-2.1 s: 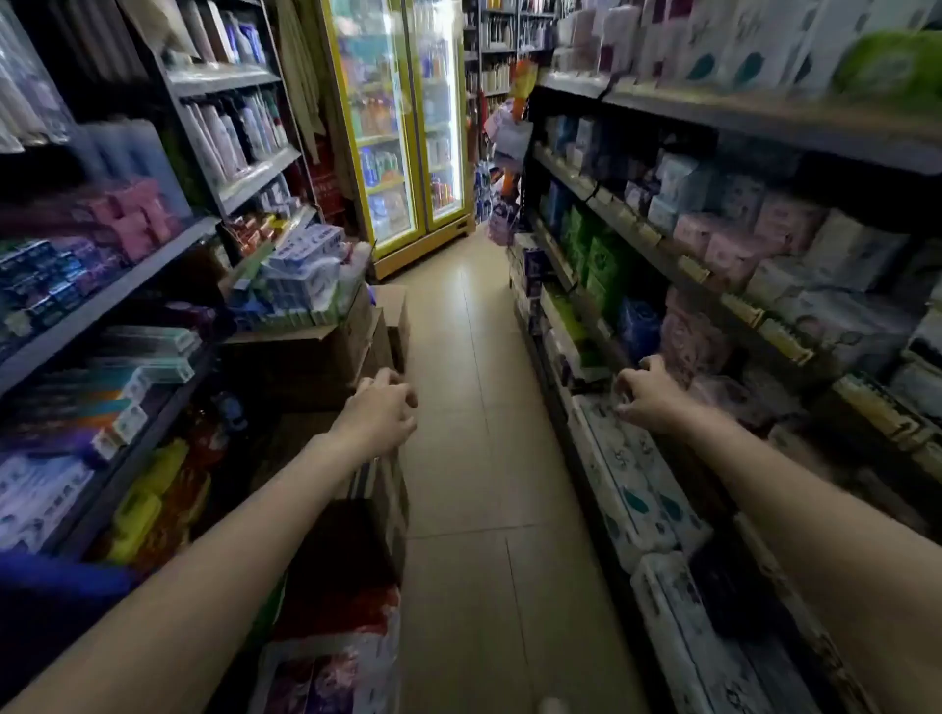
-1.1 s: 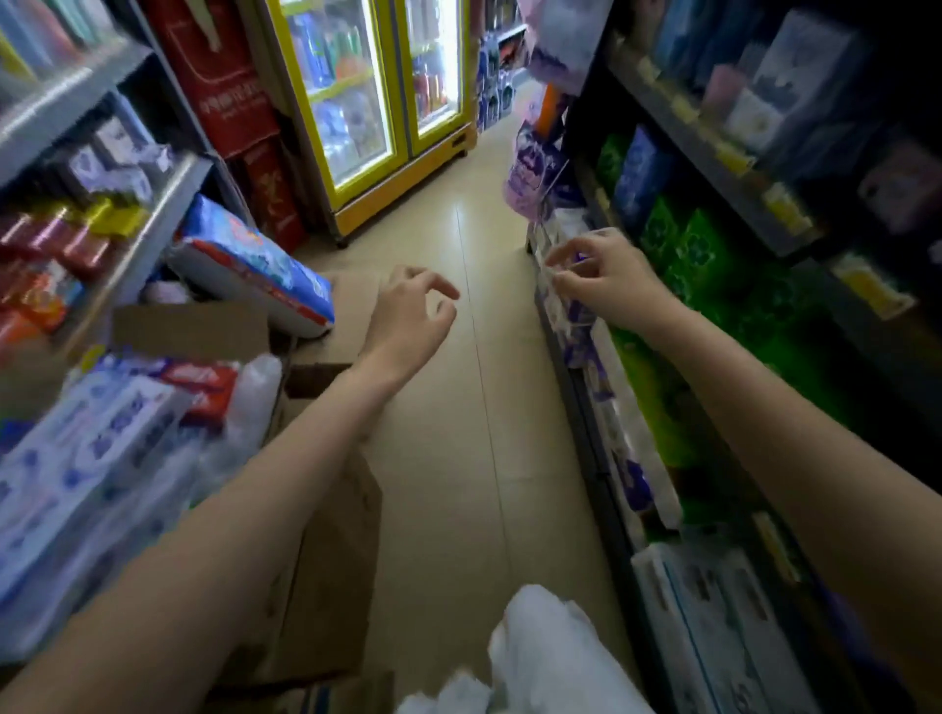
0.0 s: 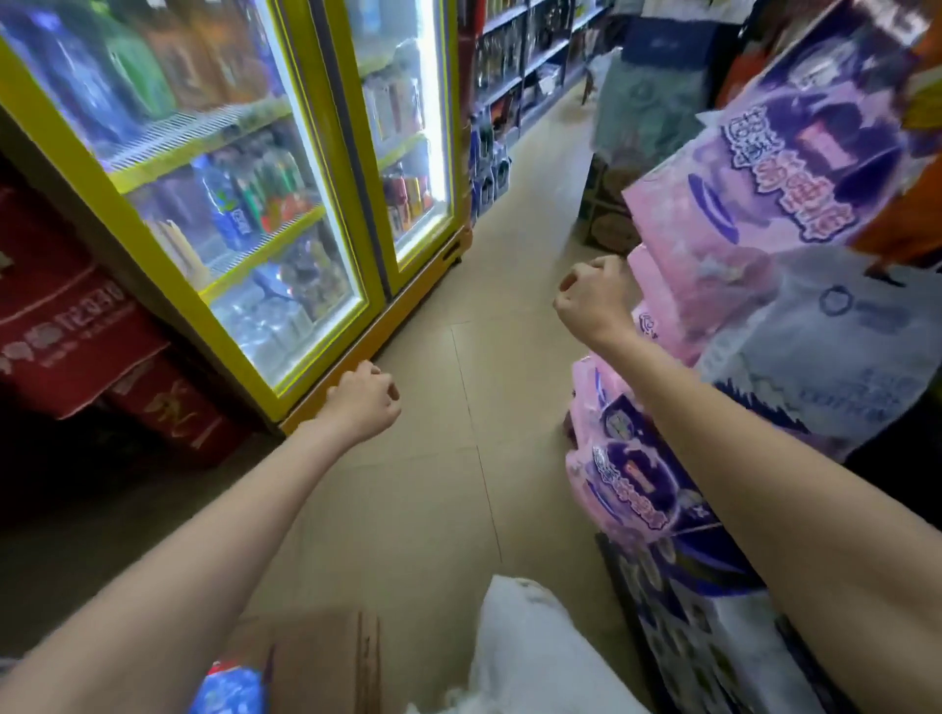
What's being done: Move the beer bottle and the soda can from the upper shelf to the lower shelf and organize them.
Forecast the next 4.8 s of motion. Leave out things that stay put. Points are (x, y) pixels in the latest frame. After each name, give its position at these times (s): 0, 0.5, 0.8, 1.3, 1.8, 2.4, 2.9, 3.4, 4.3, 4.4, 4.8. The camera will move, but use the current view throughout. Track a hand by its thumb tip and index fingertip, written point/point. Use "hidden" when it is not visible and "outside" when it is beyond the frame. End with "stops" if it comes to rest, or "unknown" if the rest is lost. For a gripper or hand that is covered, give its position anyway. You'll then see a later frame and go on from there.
green glass beer bottle: hidden hidden hidden hidden outside outside outside outside (769, 228) (746, 272) (740, 352)
left hand: (393, 399)/(393, 396) (442, 169)/(446, 172) (512, 121)/(514, 122) (691, 57)/(703, 61) outside outside outside outside (805, 227)/(821, 237) (781, 266)/(797, 276) (746, 343)/(763, 349)
right hand: (566, 291)/(566, 286) (520, 117)/(522, 119) (637, 52)/(646, 50) (815, 20)/(826, 17) outside outside outside outside (770, 207)/(792, 206) (747, 251)/(766, 256) (732, 332)/(754, 343)

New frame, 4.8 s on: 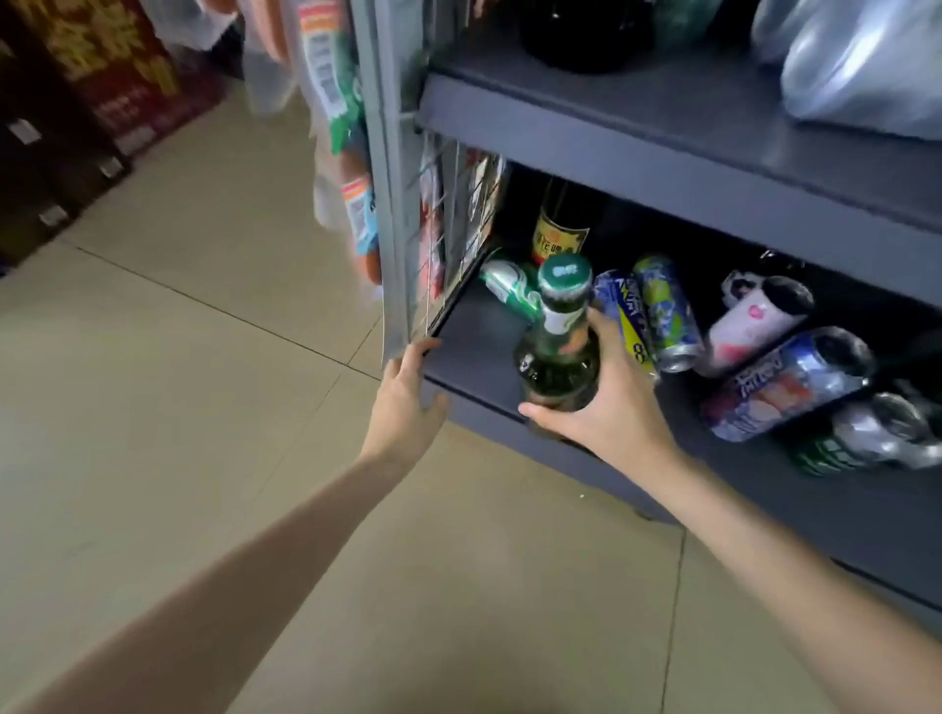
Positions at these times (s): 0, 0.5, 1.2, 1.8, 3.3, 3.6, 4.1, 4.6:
green glass beer bottle: (558, 358) (542, 289) (779, 492) outside outside stops
short green and silver beer can: (854, 437) (854, 437) (854, 437) (854, 437) (765, 459) (765, 457) (824, 464) (846, 411)
tall green and white beer can: hidden hidden (933, 450) (933, 450) (869, 381) (849, 390) (909, 521) outside
left hand: (439, 394)/(440, 341) (457, 379)/(448, 323) (596, 413)/(606, 357) (908, 495)/(938, 405) (781, 500)/(797, 424) (781, 499)/(796, 422) (840, 506)/(844, 431) (875, 443)/(847, 365)
right hand: (523, 415)/(560, 317) (498, 321)/(559, 263) (696, 509)/(817, 470) outside (867, 429)/(929, 381) (832, 440)/(881, 381) (870, 560)/outside outside

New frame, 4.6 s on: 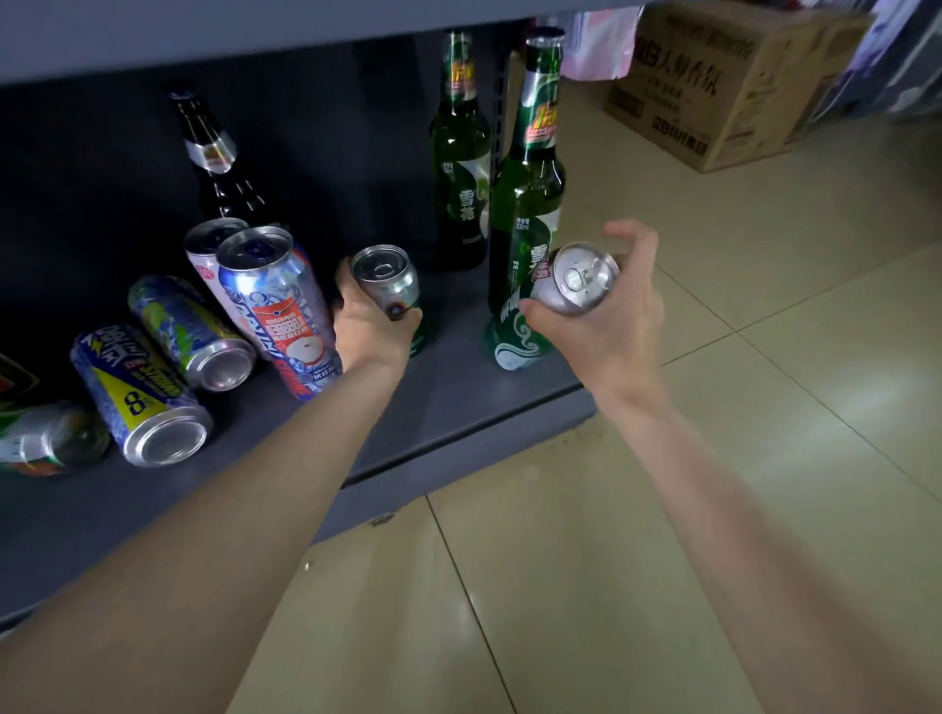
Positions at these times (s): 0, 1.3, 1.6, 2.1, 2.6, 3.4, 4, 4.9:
green glass beer bottle: (525, 199) (525, 199) (525, 199) (524, 205) (477, 211) (453, 168) (393, 61) (393, 61)
tall green and white beer can: (548, 305) (577, 278) (601, 277) (616, 270) (573, 269) hidden hidden hidden
left hand: (416, 304)/(342, 257) (406, 307)/(392, 231) (501, 291)/(479, 204) (555, 266)/(495, 209) (509, 267)/(448, 209) unknown
right hand: (518, 303)/(597, 231) (537, 254)/(594, 206) (562, 253)/(622, 204) (580, 243)/(634, 199) (534, 243)/(584, 196) unknown

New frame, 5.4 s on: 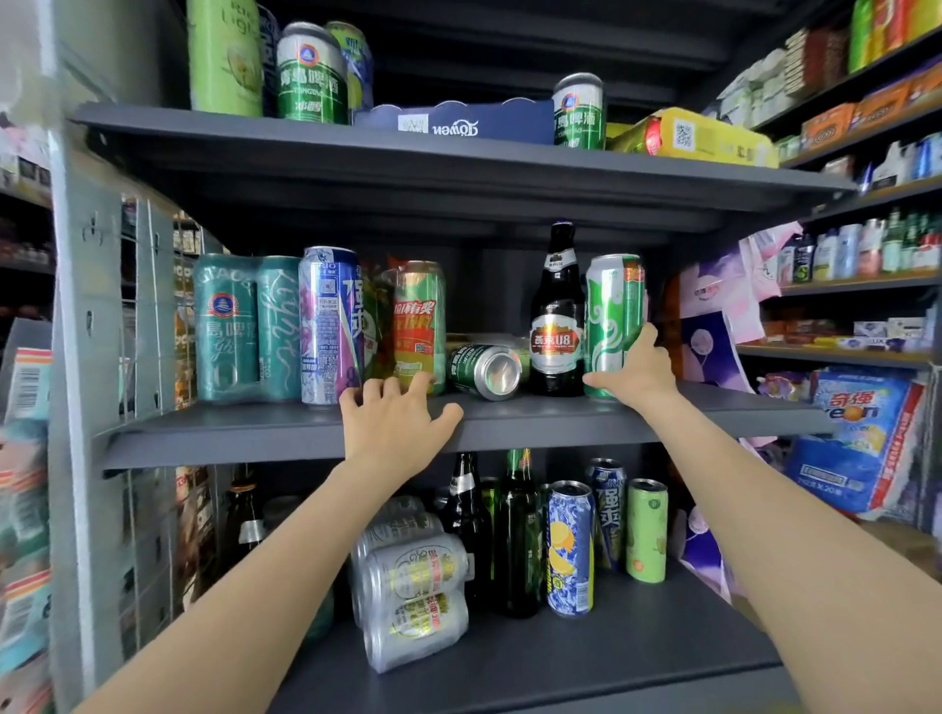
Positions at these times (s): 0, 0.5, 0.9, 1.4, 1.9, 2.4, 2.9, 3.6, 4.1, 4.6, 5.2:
dark beer bottle with red and white label: (558, 321) (558, 321) (550, 317) (529, 320) (530, 318) (534, 320) (579, 429) outside outside outside outside
left hand: (447, 397)/(426, 369) (518, 381)/(519, 351) (474, 375)/(462, 334) (482, 369)/(482, 327) (470, 372)/(467, 331) (460, 348)/(460, 331) (436, 470)/(443, 440) outside outside outside outside
right hand: (583, 378)/(643, 327) (519, 285)/(542, 218) (538, 284)/(547, 218) (520, 261)/(538, 198) (505, 265)/(544, 238) (495, 307)/(548, 276) (544, 419)/(560, 354) outside outside outside outside

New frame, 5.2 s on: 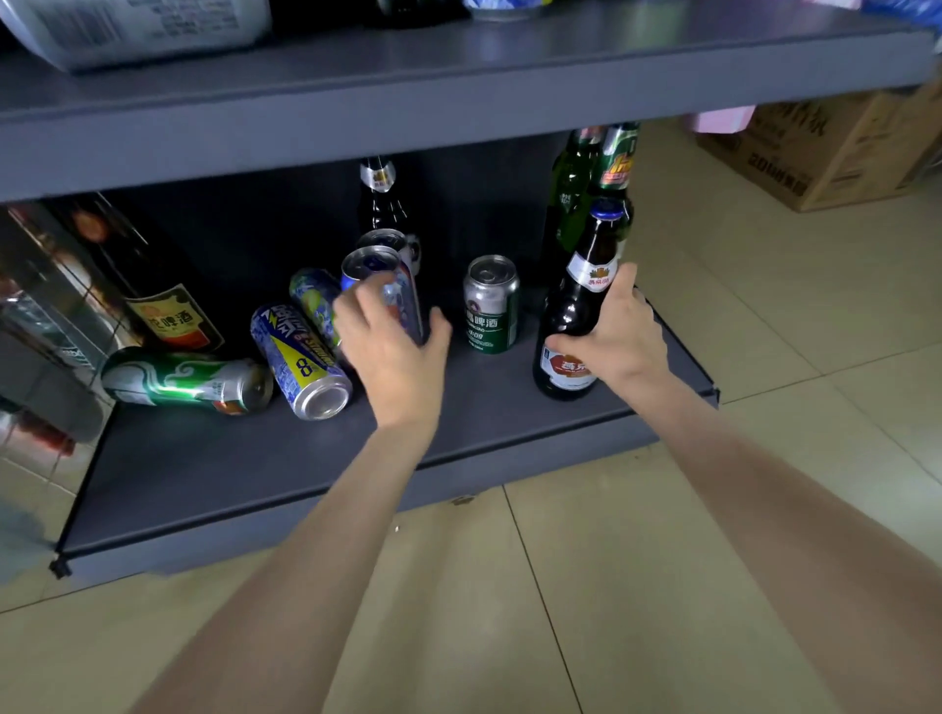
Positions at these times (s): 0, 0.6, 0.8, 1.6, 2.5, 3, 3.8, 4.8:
short green and silver beer can: (490, 303) (492, 324) (452, 384) (353, 399) (465, 335) (611, 14) outside outside
dark beer bottle with red and white label: (580, 309) (586, 309) (582, 308) (454, 248) (432, 254) stops
tall blue can with red label: (383, 299) (380, 321) stops
left hand: (431, 309)/(385, 281) (512, 330)/(495, 274) (469, 400)/(456, 332) (349, 426)/(312, 336) (167, 385)/(201, 315) (58, 122)/(70, 1) (175, 27)/outside (204, 127)/(208, 27)
right hand: (549, 339)/(604, 282) (554, 347)/(598, 286) (552, 342)/(598, 288) (450, 271)/(496, 224) (350, 410)/(395, 261) outside outside unknown

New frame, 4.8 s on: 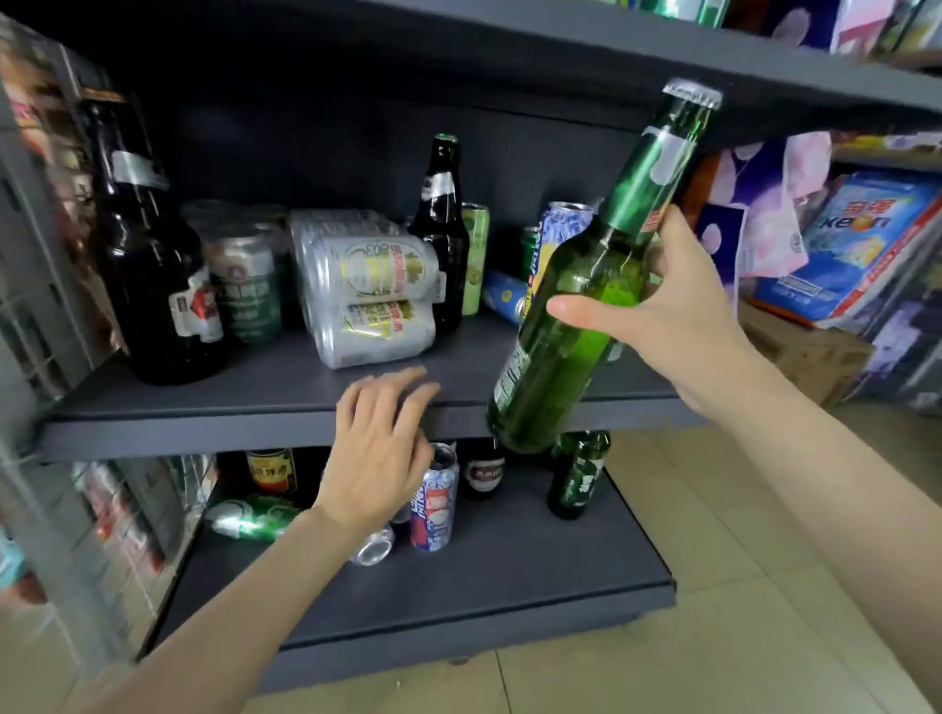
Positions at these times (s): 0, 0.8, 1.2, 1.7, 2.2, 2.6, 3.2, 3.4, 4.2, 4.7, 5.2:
green glass beer bottle: (586, 294) (545, 474) (534, 464) (539, 456) (540, 432) (537, 431) (515, 462) stops
blue and yellow can marked 8: (371, 545) (371, 545) (371, 545) (371, 545) (371, 545) (371, 545) (365, 528) (360, 537) (311, 523) stops
tall green and white beer can: (253, 518) (253, 518) (253, 518) (253, 518) (253, 518) (253, 518) (253, 518) (253, 518) (253, 553) (310, 610) (503, 320)
left hand: (417, 428)/(426, 384) (448, 511)/(407, 467) (447, 511)/(411, 472) (447, 512)/(410, 472) (449, 512)/(411, 472) (449, 511)/(410, 471) (377, 568)/(382, 527) (368, 561)/(366, 533) (268, 585)/(292, 526) (325, 639)/(336, 535) (388, 270)/(375, 194)
right hand: (537, 300)/(594, 209) (518, 478)/(566, 433) (509, 463)/(553, 426) (513, 528)/(546, 492) (511, 492)/(547, 479) (512, 482)/(549, 465) (416, 534)/(447, 489) (414, 532)/(447, 496) (382, 592)/(413, 547) (347, 635)/(344, 561) (453, 386)/(486, 316)

